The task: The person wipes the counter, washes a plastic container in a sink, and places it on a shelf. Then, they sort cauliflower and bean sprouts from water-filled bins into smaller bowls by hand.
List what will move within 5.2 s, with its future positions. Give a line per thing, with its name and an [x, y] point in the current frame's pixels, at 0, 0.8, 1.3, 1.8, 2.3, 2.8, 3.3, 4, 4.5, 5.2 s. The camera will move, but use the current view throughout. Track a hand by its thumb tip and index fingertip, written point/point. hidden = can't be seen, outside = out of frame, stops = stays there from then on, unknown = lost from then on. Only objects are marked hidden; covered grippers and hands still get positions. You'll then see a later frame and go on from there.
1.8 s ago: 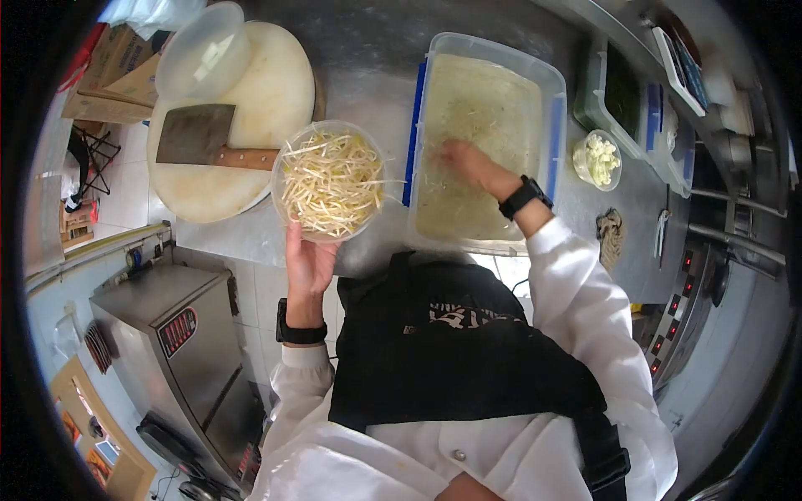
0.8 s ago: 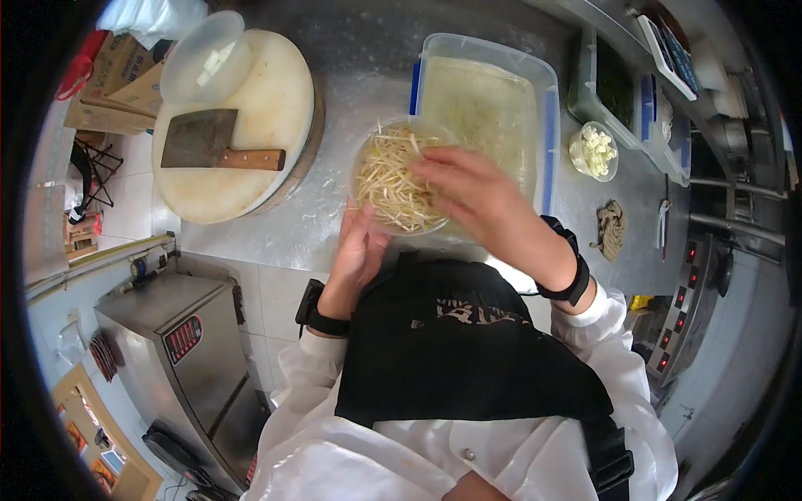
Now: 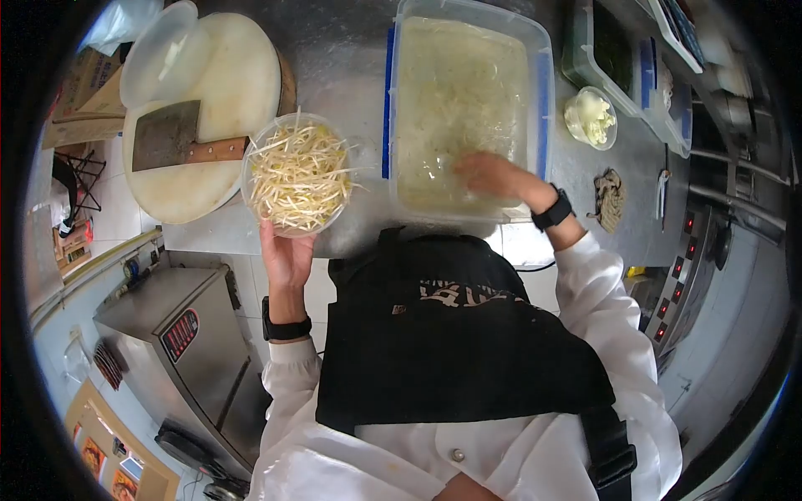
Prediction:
clear plastic bowl of bean sprouts: [298, 174] [365, 151] [313, 172] [313, 178] [323, 174] [335, 170] [363, 155] [316, 175] [309, 175] [308, 179]
left hand: [262, 215]/[278, 185] [318, 181]/[340, 155] [274, 210]/[292, 180] [273, 211]/[292, 186] unknown
right hand: [467, 179]/[458, 163] [393, 179]/[367, 163] [494, 65]/[499, 52] [416, 38]/[417, 37] [430, 140]/[420, 125] [445, 148]/[444, 148] [376, 185]/[354, 166] [443, 58]/[430, 39] [436, 187]/[432, 175] [333, 176]/[328, 167]

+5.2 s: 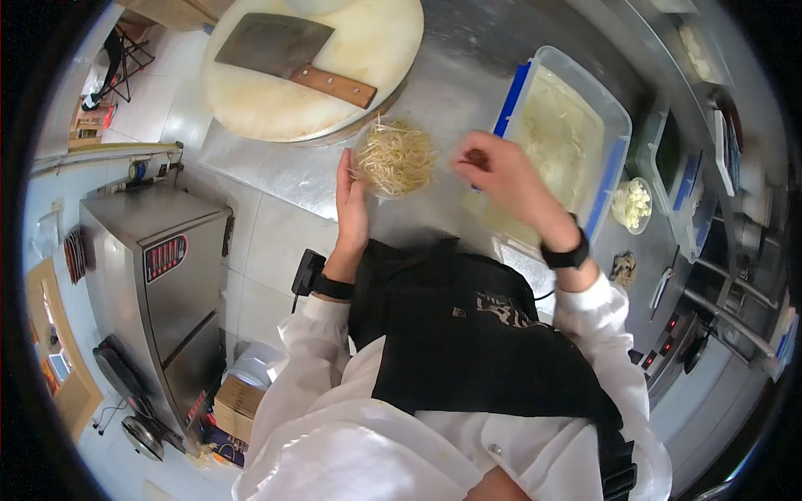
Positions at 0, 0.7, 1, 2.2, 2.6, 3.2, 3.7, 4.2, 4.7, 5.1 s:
left hand: [355, 173]/[352, 153] [448, 195]/[467, 182] [443, 178]/[455, 175] [359, 197]/[366, 176] [377, 187]/[380, 166] [379, 177]/[376, 154] [384, 192]/[377, 184] [355, 181]/[343, 170] [363, 199]/[350, 188] [391, 134]/[389, 119]
right hand: [460, 166]/[458, 156] [577, 149]/[572, 140] [574, 175]/[577, 165] [404, 174]/[386, 159] [398, 174]/[390, 160] [567, 188]/[567, 169] [494, 216]/[495, 201] [508, 209]/[505, 204] [414, 182]/[397, 166] [432, 180]/[422, 167]

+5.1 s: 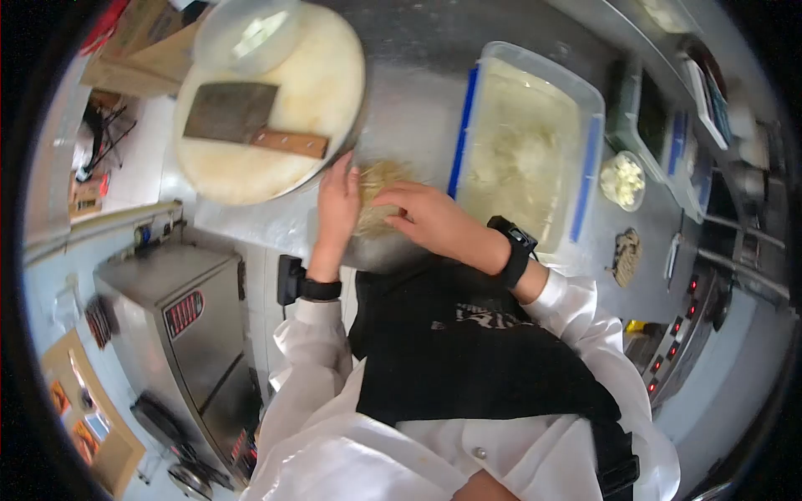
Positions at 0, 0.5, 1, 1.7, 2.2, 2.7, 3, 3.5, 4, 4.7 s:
left hand: [357, 173]/[352, 158] [402, 181]/[405, 168] [364, 213]/[366, 204] [361, 226]/[358, 220] [346, 225]/[350, 214] [346, 215]/[350, 206] [349, 214]/[350, 206] [373, 228]/[364, 222] [356, 227]/[356, 218] [518, 227]/[515, 200]
right hand: [396, 215]/[384, 205] [542, 140]/[539, 128] [503, 153]/[496, 147] [533, 173]/[525, 161] [528, 246]/[522, 243] [456, 209]/[453, 199] [387, 217]/[374, 202] [400, 230]/[400, 226] [469, 183]/[464, 163] [514, 245]/[510, 238]

